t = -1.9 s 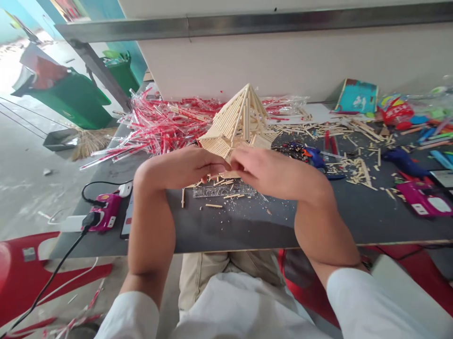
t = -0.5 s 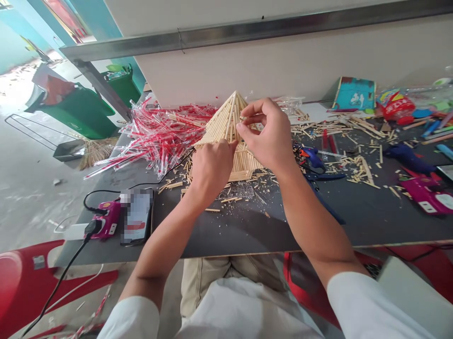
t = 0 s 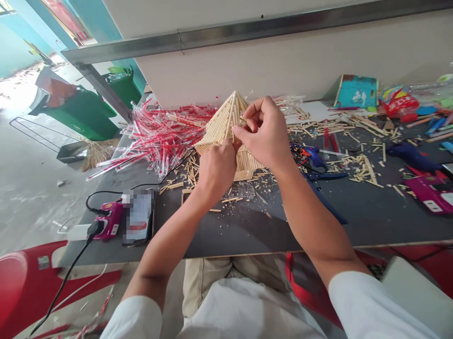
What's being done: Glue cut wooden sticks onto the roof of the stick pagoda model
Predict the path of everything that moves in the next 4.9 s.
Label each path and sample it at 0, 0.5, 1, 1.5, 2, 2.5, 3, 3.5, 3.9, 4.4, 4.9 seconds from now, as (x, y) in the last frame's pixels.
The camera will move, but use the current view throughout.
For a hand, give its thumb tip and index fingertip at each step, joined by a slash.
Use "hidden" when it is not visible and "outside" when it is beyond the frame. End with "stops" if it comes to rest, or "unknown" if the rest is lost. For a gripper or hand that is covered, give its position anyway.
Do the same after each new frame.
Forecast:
short wooden stick: (236, 130) (234, 132) (234, 134) (234, 136) (234, 134) hidden hidden hidden hidden (234, 144) (243, 195)
left hand: (234, 146)/(230, 152) (234, 146)/(230, 153) (237, 150)/(230, 160) (237, 149)/(232, 158) (236, 150)/(232, 154) (237, 153)/(239, 155) (242, 150)/(244, 152) (245, 147)/(245, 153) (246, 148)/(243, 151) (242, 160)/(248, 170) (240, 200)/(236, 201)
right hand: (235, 126)/(238, 106) (236, 125)/(239, 94) (238, 121)/(243, 97) (236, 122)/(239, 99) (237, 123)/(238, 105) (238, 125)/(241, 110) (239, 125)/(241, 111) (235, 121)/(237, 112) (234, 120)/(236, 114) (246, 133)/(246, 132) (246, 196)/(243, 197)

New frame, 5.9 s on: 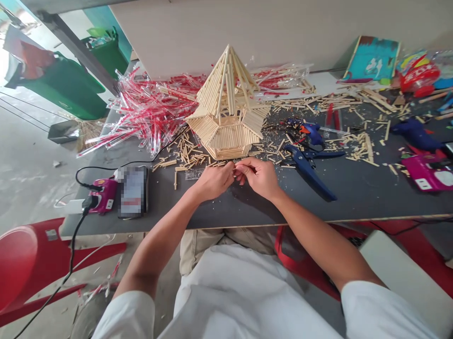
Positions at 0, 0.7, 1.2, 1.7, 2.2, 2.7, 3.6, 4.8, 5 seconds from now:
blue-handled cutter: (306, 165) (306, 165) (306, 165) (306, 165) (306, 165) (309, 167) (266, 185) (252, 186) (251, 187)
left hand: (233, 173)/(232, 176) (233, 169)/(235, 167) (233, 165)/(232, 164) (237, 169)/(235, 171) (238, 173)/(239, 176) (238, 173)/(240, 176) (239, 173)/(237, 183) (236, 176)/(233, 188) (235, 175)/(231, 188)
right hand: (237, 167)/(235, 169) (240, 164)/(237, 164) (239, 165)/(238, 166) (239, 174)/(245, 172) (303, 174)/(319, 150) (307, 178)/(321, 156) (265, 195)/(264, 193) (255, 202)/(253, 181) (254, 202)/(253, 181)

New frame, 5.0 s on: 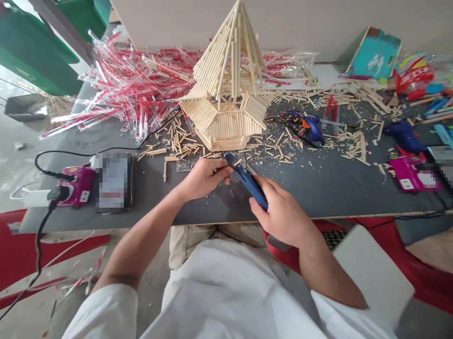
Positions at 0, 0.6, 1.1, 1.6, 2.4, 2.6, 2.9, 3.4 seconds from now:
blue-handled cutter: (250, 182) (253, 177) (248, 175) (249, 174) (254, 178) (262, 182) (273, 182) (276, 180)
left hand: (232, 168)/(227, 182) (234, 166)/(226, 182) (232, 166)/(225, 180) (233, 166)/(227, 180) (239, 171)/(235, 183) (240, 173)/(237, 184) (239, 174)/(240, 164) (236, 167)/(236, 157)
right hand: (252, 198)/(251, 175) (256, 190)/(250, 184) (251, 188)/(248, 174) (254, 184)/(252, 183) (258, 186)/(265, 198) (267, 190)/(277, 199) (272, 192)/(287, 185) (263, 184)/(259, 172)

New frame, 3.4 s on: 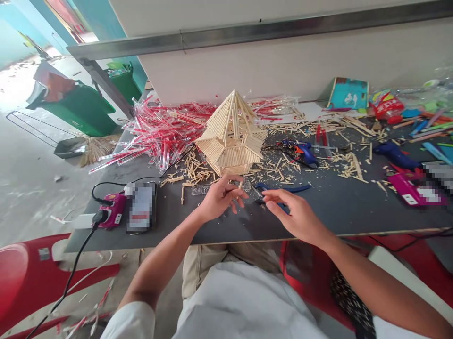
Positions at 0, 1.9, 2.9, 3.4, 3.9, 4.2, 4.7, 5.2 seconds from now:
short wooden stick: (240, 186) hidden (178, 143) (186, 138) (189, 130) (191, 132) (195, 134) (195, 135)
blue hot glue gun with orange trigger: (304, 153) (304, 153) (303, 151) (303, 130) (302, 80) (285, 94) (283, 92) (281, 91)
left hand: (242, 189)/(241, 181) (201, 155)/(196, 145) (182, 155)/(182, 139) (189, 149)/(189, 129) (194, 141)/(190, 119) (196, 142)/(193, 123) (199, 145)/(197, 124) (200, 146)/(196, 126)
right hand: (266, 203)/(262, 193) (254, 162)/(257, 144) (299, 153)/(307, 156) unknown

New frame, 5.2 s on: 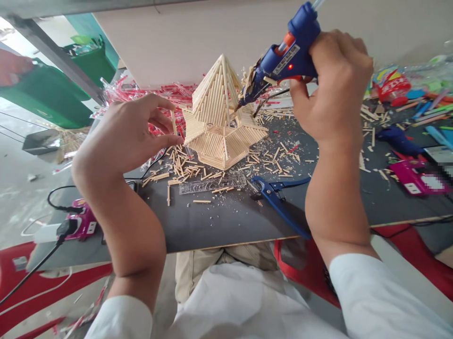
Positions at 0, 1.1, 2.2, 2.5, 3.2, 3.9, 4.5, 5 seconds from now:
short wooden stick: (174, 123) (170, 123) (168, 123) (168, 123) (169, 124) (169, 125) (182, 119) (204, 118)
blue hot glue gun with orange trigger: (287, 57) (300, 37) (296, 49) (296, 52) (291, 63) (291, 69) (315, 99) (328, 141)
left hand: (180, 137)/(175, 111) (178, 136)/(173, 112) (176, 138)/(171, 113) (175, 140)/(172, 114) (176, 140)/(171, 115) (177, 140)/(172, 115) (188, 140)/(187, 104) (212, 141)/(207, 103)
right hand: (294, 86)/(284, 53) (297, 75)/(294, 35) (300, 84)/(296, 42) (303, 80)/(295, 49) (304, 83)/(293, 57) (300, 91)/(292, 74) (306, 119)/(318, 117) (296, 106)/(295, 100)

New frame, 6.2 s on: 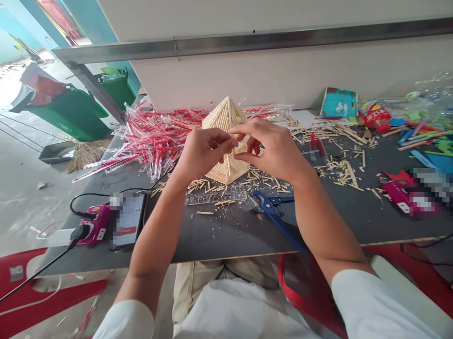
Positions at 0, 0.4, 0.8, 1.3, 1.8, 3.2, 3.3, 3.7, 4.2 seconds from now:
short wooden stick: (234, 142) (234, 136) (234, 135) (236, 133) (236, 135) (228, 135) stops
left hand: (236, 142)/(233, 146) (225, 138)/(223, 142) (224, 138)/(221, 143) (224, 139)/(224, 134) (231, 136)/(222, 117) (216, 145)/(214, 118) (219, 144)/(218, 118) (224, 137)/(217, 124) (224, 138)/(215, 123)
right hand: (238, 155)/(228, 136) (246, 143)/(232, 127) (246, 142)/(231, 126) (248, 143)/(230, 121) (246, 142)/(230, 124) (242, 150)/(243, 139) (242, 149)/(244, 132) (234, 151)/(229, 129) (230, 151)/(224, 131)

